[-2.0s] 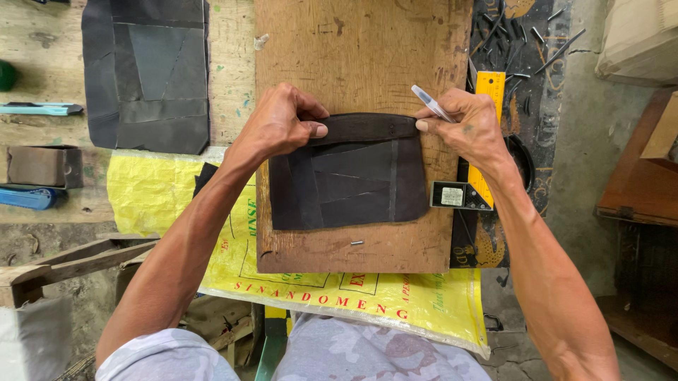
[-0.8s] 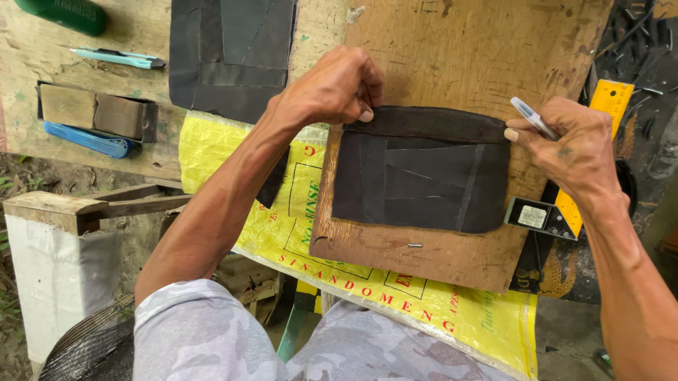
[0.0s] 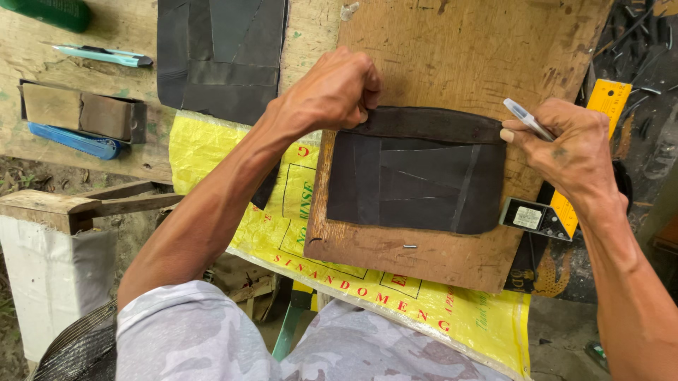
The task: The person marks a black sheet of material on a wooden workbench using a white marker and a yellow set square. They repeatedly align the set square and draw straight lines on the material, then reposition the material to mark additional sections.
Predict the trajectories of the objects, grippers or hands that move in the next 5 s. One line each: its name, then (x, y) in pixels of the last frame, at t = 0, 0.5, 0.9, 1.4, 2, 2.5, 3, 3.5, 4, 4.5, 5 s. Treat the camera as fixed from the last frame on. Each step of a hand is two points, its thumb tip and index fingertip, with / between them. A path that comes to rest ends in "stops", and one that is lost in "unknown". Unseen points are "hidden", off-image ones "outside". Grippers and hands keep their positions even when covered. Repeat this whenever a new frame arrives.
white marker pen: (535, 125) (526, 113) (520, 118) (529, 116) (531, 119) (497, 144) (459, 178) (436, 186) (405, 192) (324, 65) (277, 82)
left hand: (352, 105)/(363, 105) (355, 116)/(363, 106) (356, 118)/(360, 104) (351, 114)/(360, 109) (347, 109)/(358, 110) (359, 124)/(371, 91) (355, 114)/(370, 104) (364, 133)/(371, 121) (380, 191)/(385, 181) (325, 124)/(322, 62) (309, 81)/(296, 78)
right hand: (506, 135)/(519, 140) (507, 134)/(510, 129) (500, 139)/(504, 130) (504, 140)/(508, 126) (507, 141)/(510, 129) (499, 142)/(465, 124) (458, 163)/(452, 131) (437, 172)/(393, 130) stops

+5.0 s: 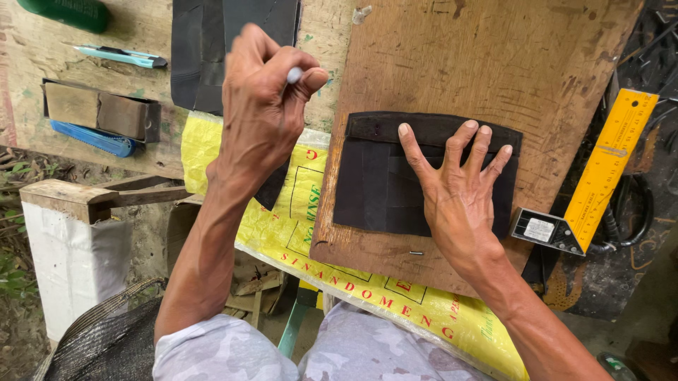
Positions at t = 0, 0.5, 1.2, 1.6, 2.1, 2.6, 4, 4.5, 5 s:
white marker pen: (290, 77) (337, 105) (337, 102) (339, 102) (336, 97) (341, 99) (570, 116) (566, 122) (566, 125)
curved black template strip: (434, 129) (434, 129) (433, 124) (432, 125) (431, 128) (433, 128) (415, 120) stops
left hand: (323, 76)/(310, 73) (357, 119)/(341, 122) (351, 108)/(351, 102) (345, 110)/(344, 107) (353, 119)/(343, 109) (354, 116)/(350, 108) (543, 139)/(547, 132) (528, 141)/(537, 137) (534, 134)/(544, 131)
right hand: (448, 176)/(405, 130) (447, 176)/(405, 129) (449, 172)/(409, 121) (441, 170)/(406, 120) (442, 175)/(405, 128) (441, 172)/(400, 127) (419, 171)/(401, 125) stops

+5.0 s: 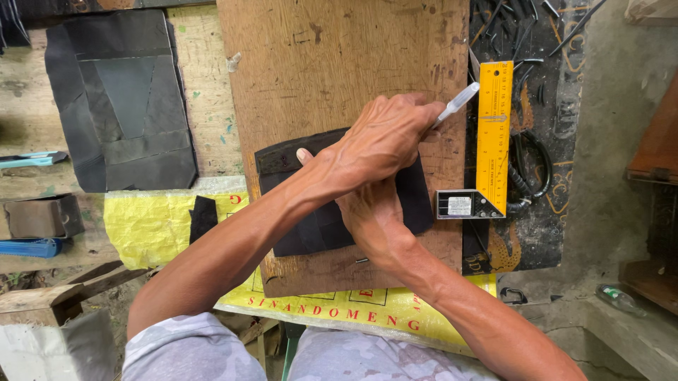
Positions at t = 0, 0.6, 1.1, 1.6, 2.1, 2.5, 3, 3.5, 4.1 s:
white marker pen: (446, 112) (437, 94) (395, 104) (408, 98) (412, 88) (317, 106) (312, 110) (297, 120) (301, 120)
curved black template strip: (326, 142) (298, 151) (289, 153) (275, 157) (283, 152) (351, 143) (341, 145) stops
left hand: (424, 128)/(431, 123) (420, 118)/(423, 115) (393, 116)/(397, 116) (389, 125)/(393, 112) (407, 117)/(406, 110) (324, 127)/(326, 122) (323, 128)/(321, 124) (321, 134)/(315, 129) (323, 133)/(322, 128)
right hand: (345, 188)/(317, 150) (343, 192)/(323, 151) (348, 195)/(320, 164) (347, 194)/(315, 162) (349, 196)/(316, 163) (361, 188)/(310, 159) stops

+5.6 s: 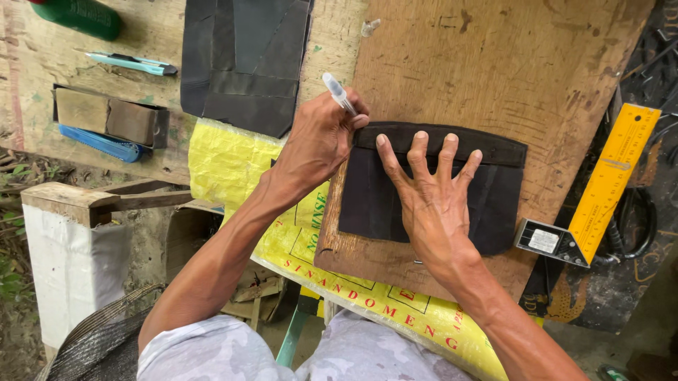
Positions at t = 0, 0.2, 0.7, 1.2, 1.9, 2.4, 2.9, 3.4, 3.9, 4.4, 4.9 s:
white marker pen: (343, 101) (341, 104) (417, 104) (427, 100) (333, 136) (340, 132) (324, 105) (361, 59) (330, 168) outside outside
curved black template strip: (438, 140) (437, 140) (435, 141) (437, 142) (436, 142) (436, 141) (440, 141) (487, 99) (496, 107) stops
black patchwork leather panel: (403, 196) (403, 196) (403, 196) (403, 196) (403, 196) (403, 196) (403, 196) (403, 196) (417, 198) outside outside
left hand: (361, 117)/(355, 115) (356, 120)/(353, 118) (408, 117)/(407, 108) (426, 122)/(427, 111) (352, 136)/(352, 129) (352, 138)/(350, 132) (361, 113)/(363, 113) (346, 86)/(345, 82) (338, 193)/(324, 162) outside outside
right hand: (418, 185)/(381, 139) (417, 186)/(380, 140) (412, 190)/(385, 155) (413, 191)/(386, 156) (415, 188)/(377, 143) (415, 190)/(377, 143) (425, 187)/(387, 141) (566, 130)/(567, 110) (488, 229)/(503, 203) unknown

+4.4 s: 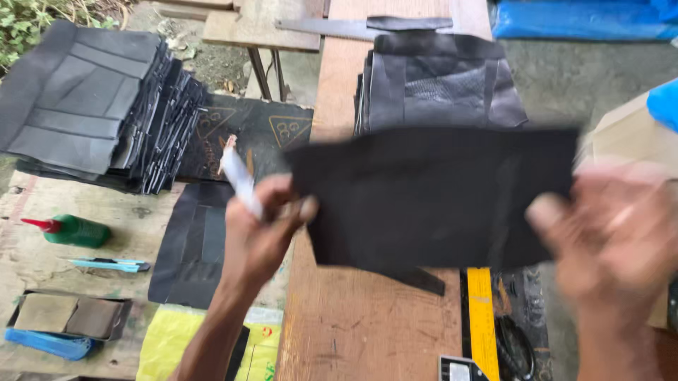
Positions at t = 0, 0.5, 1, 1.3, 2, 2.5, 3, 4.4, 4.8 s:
white marker pen: (246, 193) (360, 68) (212, 255) (192, 299) (128, 244) (248, 226) (322, 250) (343, 239) (347, 238)
curved black template strip: (408, 276) (408, 276) (408, 276) (378, 267) (235, 324) (501, 276) (444, 280) (385, 265) (382, 261)
black patchwork leather panel: (434, 198) (445, 82) (365, 131) (365, 131) (365, 131) hidden hidden hidden hidden
black patchwork leather panel: (196, 243) (196, 243) (196, 243) (196, 243) (211, 255) (331, 272) (377, 303) (377, 295) (377, 295)
left hand: (310, 208)/(300, 203) (367, 79)/(371, 85) (224, 253)/(207, 250) (209, 303)/(176, 303) (175, 243)/(169, 259) (274, 270)/(283, 256) (327, 272)/(316, 268) (340, 261)/(341, 250) (337, 258)/(340, 248)
right hand: (541, 206)/(580, 182) (536, 67)/(543, 53) (423, 250)/(425, 217) (394, 282)/(397, 267) (255, 319)/(234, 293) (506, 299)/(505, 286) (465, 296)/(463, 278) (433, 271)/(431, 262) (438, 264)/(436, 265)

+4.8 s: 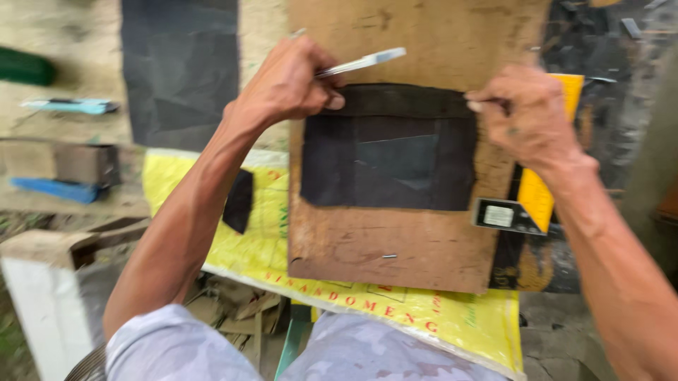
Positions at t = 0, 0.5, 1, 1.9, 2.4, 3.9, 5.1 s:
white marker pen: (344, 67) (344, 70) (353, 75) (353, 81) (340, 82) (332, 84) (346, 80)
curved black template strip: (397, 101) (395, 106) (400, 105) (393, 105) (388, 108) (381, 106) (387, 105)
left hand: (331, 101)/(335, 84) (318, 105)/(318, 91) (314, 99)/(319, 95) (318, 94)/(322, 82) (310, 102)/(322, 90) (307, 104)/(318, 91) (307, 95)/(314, 96)
right hand: (481, 102)/(478, 103) (486, 112)/(486, 104) (490, 111)/(489, 105) (478, 108)/(477, 97) (470, 114)/(468, 107) (462, 125)/(457, 112) (470, 116)/(460, 109)

